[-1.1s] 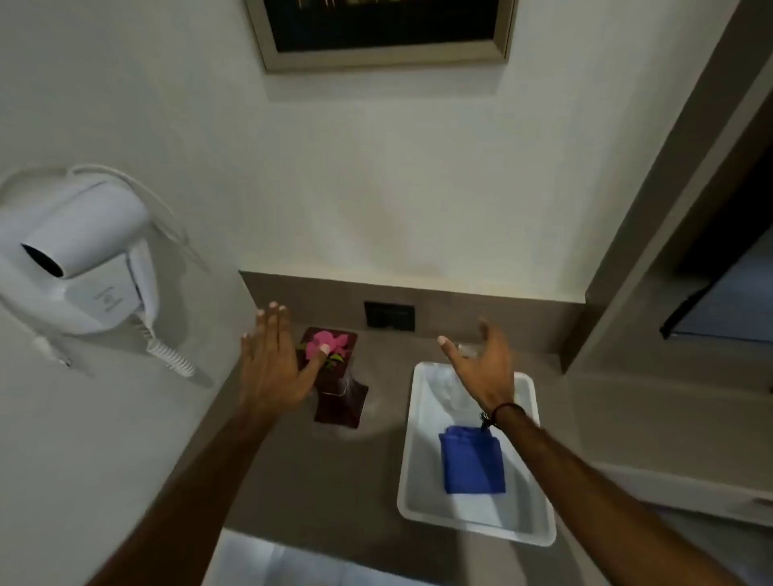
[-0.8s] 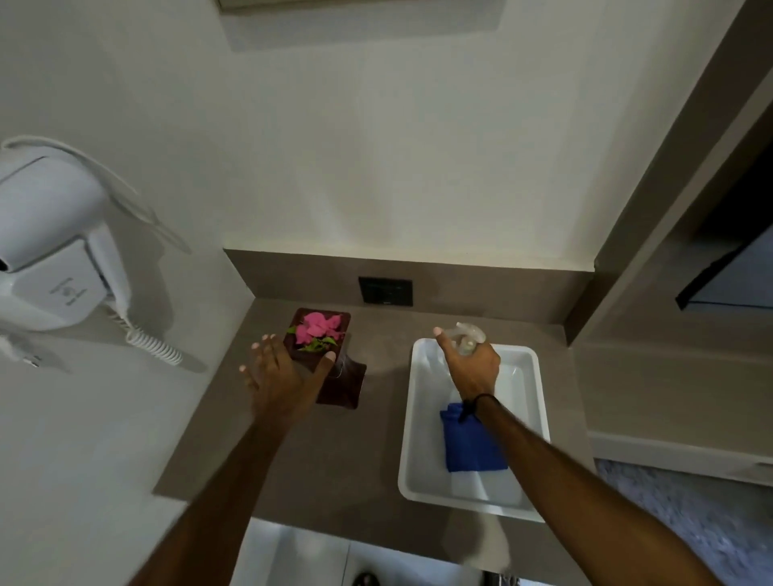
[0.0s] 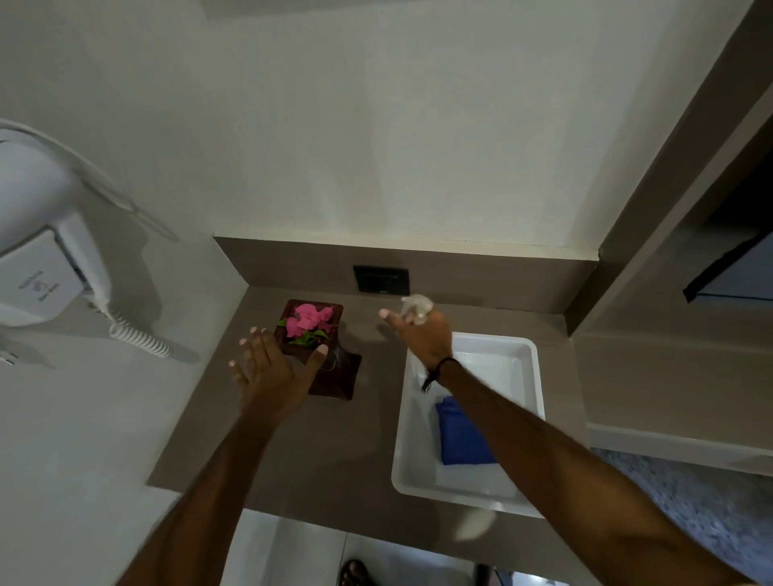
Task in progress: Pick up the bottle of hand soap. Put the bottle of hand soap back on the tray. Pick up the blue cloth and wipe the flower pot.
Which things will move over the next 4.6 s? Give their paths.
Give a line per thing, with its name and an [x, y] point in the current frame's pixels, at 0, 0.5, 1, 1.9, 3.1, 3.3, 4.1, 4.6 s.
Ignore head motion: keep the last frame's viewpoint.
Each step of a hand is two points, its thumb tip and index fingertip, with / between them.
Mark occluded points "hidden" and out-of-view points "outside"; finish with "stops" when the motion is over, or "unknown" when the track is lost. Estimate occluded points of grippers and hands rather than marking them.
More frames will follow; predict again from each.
clear hand soap spray bottle: [418, 320] [457, 348] stops
blue cloth: [461, 434] [461, 434] [468, 441] [348, 357] [343, 349] [343, 347] [341, 345] [346, 364]
right hand: [385, 313]/[401, 328] [436, 337]/[446, 330] [459, 449]/[472, 410] [348, 374]/[345, 363] [350, 352]/[346, 350] [348, 358]/[341, 351] [347, 345]/[349, 346] [354, 370]/[353, 361]

